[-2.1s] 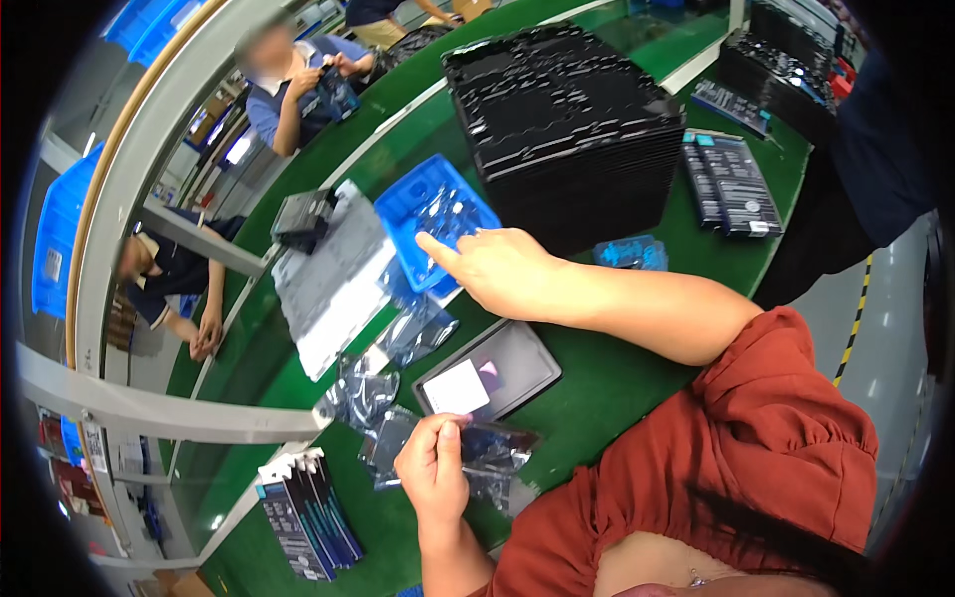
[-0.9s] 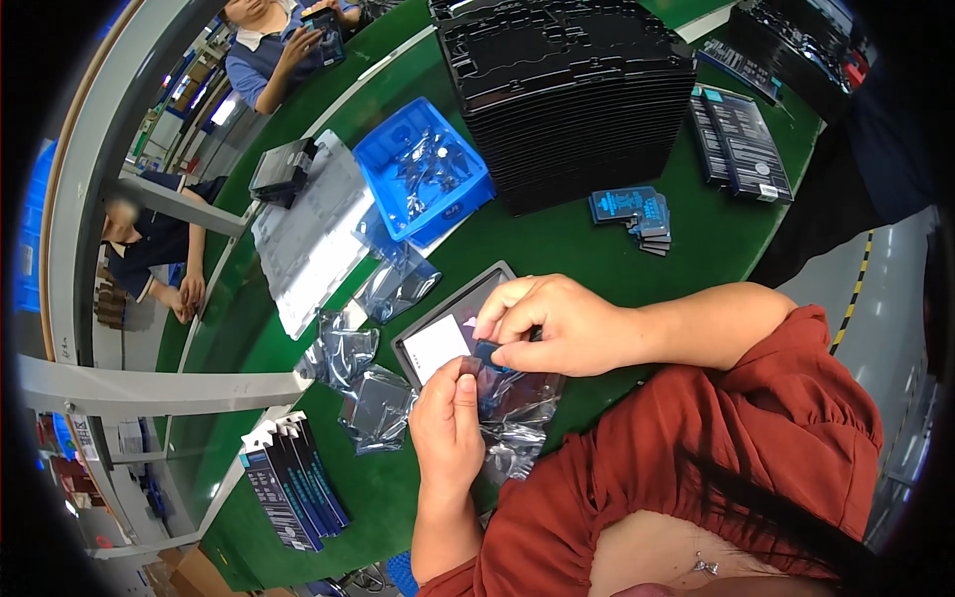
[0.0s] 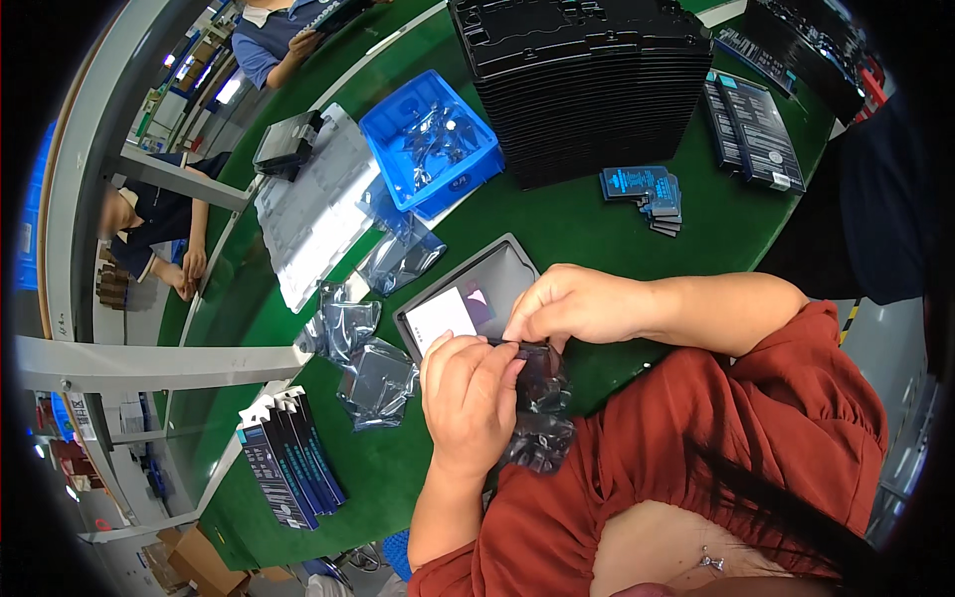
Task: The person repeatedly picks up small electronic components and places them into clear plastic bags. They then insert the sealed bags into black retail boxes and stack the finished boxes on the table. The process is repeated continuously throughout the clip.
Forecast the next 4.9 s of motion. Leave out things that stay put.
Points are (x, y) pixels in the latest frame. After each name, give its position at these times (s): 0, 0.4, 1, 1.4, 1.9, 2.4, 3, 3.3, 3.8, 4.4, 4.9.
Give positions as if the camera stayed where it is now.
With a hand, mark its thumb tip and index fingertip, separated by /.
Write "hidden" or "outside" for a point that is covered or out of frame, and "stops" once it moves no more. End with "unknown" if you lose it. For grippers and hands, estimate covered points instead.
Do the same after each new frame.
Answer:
silver anti-static bag: (537, 396) (532, 421) (560, 424) (509, 379) (292, 450) (374, 398) stops
black and blue battery: (525, 363) (527, 370) (557, 303) (576, 256) (651, 177) (641, 179) stops
black retail box: (762, 133) (762, 133) (762, 133) (762, 133) (762, 133) (762, 133) (762, 133) (751, 125) (738, 113) (511, 377) (507, 409)
left hand: (519, 362)/(509, 347) (521, 385)/(507, 385) (551, 398)/(556, 382) (484, 377)/(453, 333) (263, 440)/(231, 410) (315, 354)/(278, 322) (521, 345)/(459, 267) (521, 340)/(457, 266) (538, 353)/(486, 277) (477, 376)/(461, 321) (470, 401)/(480, 350)
right hand: (523, 336)/(509, 350) (573, 378)/(568, 362) (558, 383)/(562, 372) (618, 234)/(615, 246) (683, 172)/(676, 148) (667, 191)/(666, 157) (634, 195)/(627, 174) (740, 157)/(771, 119) (721, 224)/(765, 129) (541, 337)/(518, 322) (575, 349)/(551, 353)

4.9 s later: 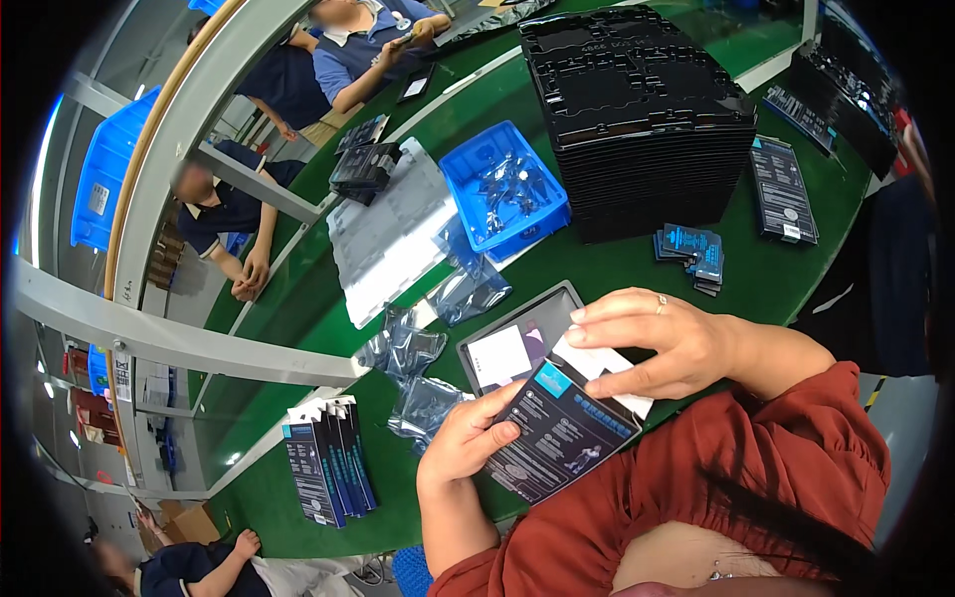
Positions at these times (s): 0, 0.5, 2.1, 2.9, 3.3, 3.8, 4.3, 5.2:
black retail box: (555, 433) (574, 466) (308, 471) stops
black plastic tray: hidden hidden (511, 346) (531, 402) (506, 413) (519, 352) (519, 351) (527, 339)
silver anti-static bag: hidden hidden (513, 344) (530, 407) (526, 414) (518, 345) stops
left hand: (520, 426)/(533, 383) (558, 446)/(569, 409) (260, 480)/(248, 474) (503, 382)/(497, 345) (537, 364)/(535, 345) (476, 366)/(447, 332) (477, 369)/(448, 331) (497, 367)/(486, 335)
right hand: (619, 387)/(599, 388) (654, 438)/(638, 427) (569, 364)/(518, 303) (596, 427)/(536, 395) (587, 418)/(501, 376) (574, 372)/(520, 328) (574, 378)/(519, 335) (544, 392)/(538, 351)

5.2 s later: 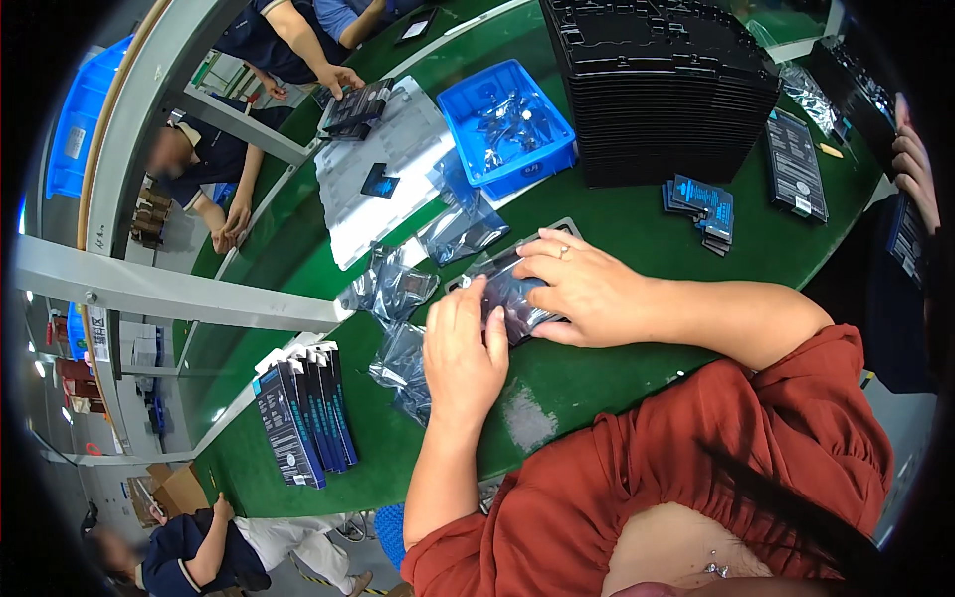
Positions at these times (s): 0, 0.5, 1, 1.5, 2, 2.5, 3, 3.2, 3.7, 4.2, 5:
silver anti-static bag: (512, 296) (494, 288) (528, 381) (555, 380) (551, 431) (482, 387) (519, 369) (527, 365) (546, 350) (551, 357) (544, 373)
black and blue battery: hidden (502, 280) (532, 378) (539, 402) (547, 427) (478, 381) (518, 365) (524, 360) (536, 335) (530, 327) (535, 336)
left hand: (489, 312)/(479, 277) (406, 298)/(455, 282) (522, 362)/(531, 336) (539, 346)/(535, 341) (541, 369)/(542, 371) (431, 327)/(446, 335) (476, 327)/(486, 320) (500, 335)/(494, 309) (538, 349)/(534, 331) (547, 350)/(540, 349) (545, 367)/(539, 362)
right hand: (539, 341)/(533, 297) (524, 343)/(522, 324) (562, 440)/(558, 424) (552, 354)/(556, 344) (564, 392)/(577, 373) (580, 409)/(586, 392) (523, 347)/(546, 343) (527, 330)/(549, 349) (537, 316)/(547, 336) (545, 319)/(552, 324) (554, 349)/(565, 339)

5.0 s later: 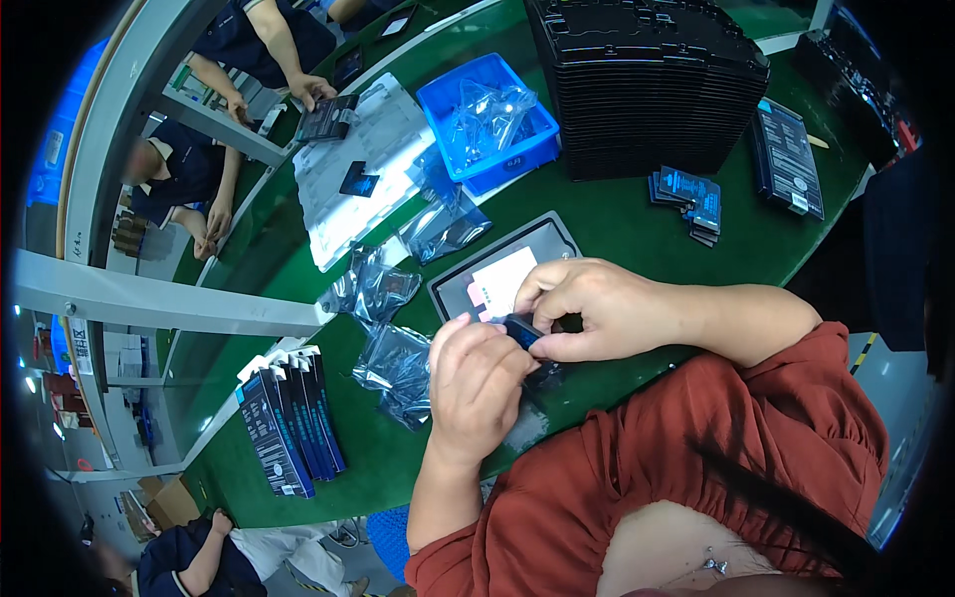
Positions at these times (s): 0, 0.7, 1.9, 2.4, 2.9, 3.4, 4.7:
silver anti-static bag: (534, 370) (438, 372) (277, 401) (397, 351) stops
black and blue battery: (524, 333) (663, 170) (685, 181) stops
black retail box: (789, 158) (789, 158) (781, 149) (785, 148) (556, 242) (555, 377) (464, 458)
left hand: (535, 364)/(528, 359) (419, 354)/(380, 314) (216, 402)/(200, 389) (293, 331)/(272, 305) (535, 317)/(506, 257) (495, 367)/(499, 322) (445, 418)/(444, 397)
right hand: (544, 346)/(554, 335) (694, 169)/(686, 144) (792, 176)/(810, 158) (775, 188)/(806, 156) (589, 381)/(588, 282) (602, 335)/(590, 317) (637, 396)/(553, 362)

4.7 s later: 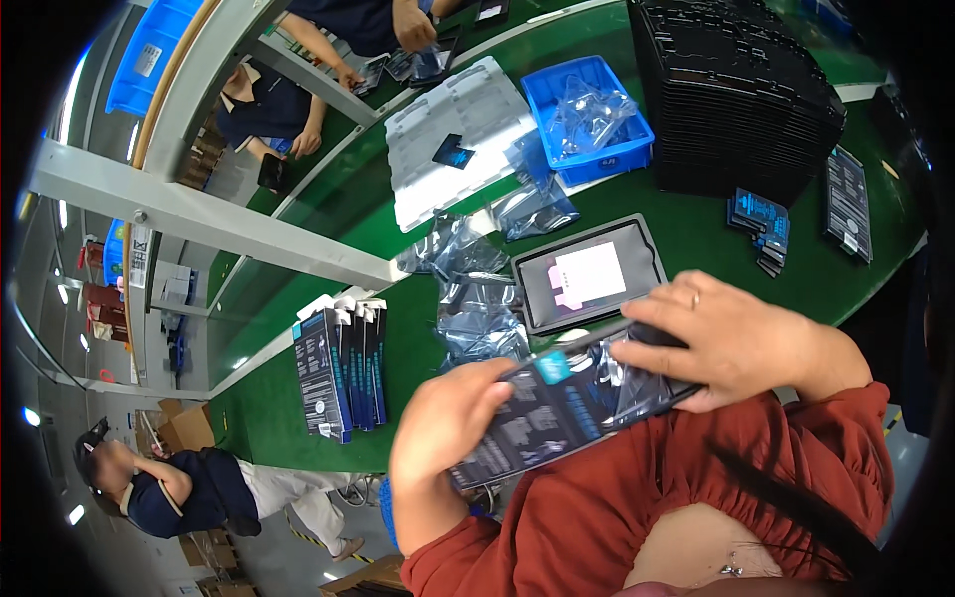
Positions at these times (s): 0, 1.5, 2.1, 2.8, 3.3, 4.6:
black retail box: (525, 421) (320, 371) stops
black plastic tray: (642, 373) (577, 265) (575, 304) (580, 273) (597, 265) (597, 265)
silver anti-static bag: (630, 381) (561, 259) (594, 308) (595, 269) (589, 267) (637, 392)
left hand: (506, 385)/(508, 366) (543, 288)/(553, 257) (546, 264)/(549, 236) (498, 278)/(484, 252) (584, 305)/(557, 259) (617, 347)/(617, 337)
right hand: (686, 402)/(622, 350) (605, 365)/(597, 256) (639, 338)/(565, 283) (628, 322)/(591, 257) (608, 314)/(588, 261) (637, 323)/(641, 325)

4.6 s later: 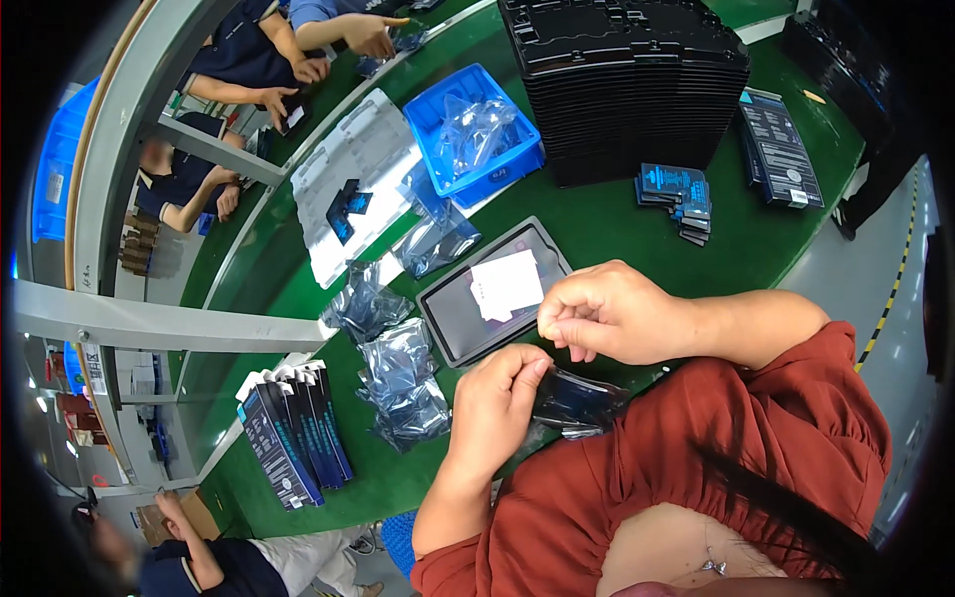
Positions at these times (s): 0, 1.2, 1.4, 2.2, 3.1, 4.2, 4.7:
silver anti-static bag: (575, 403) (578, 403) (582, 407) (499, 383) (518, 388) (397, 365) (397, 365)
black and blue battery: (575, 397) (577, 394) (581, 399) (491, 374) (519, 370) (674, 182) (674, 182)
left hand: (542, 363)/(540, 354) (559, 363)/(554, 368) (565, 366)/(561, 371) (430, 341)/(448, 345) (472, 341)/(483, 342) (311, 355)/(305, 342) (350, 249)/(321, 205)
right hand: (552, 339)/(558, 338) (573, 378)/(586, 363) (579, 382)/(595, 362) (496, 224)/(481, 210) (541, 378)/(536, 368) (689, 184)/(695, 153) (611, 273)/(608, 261)

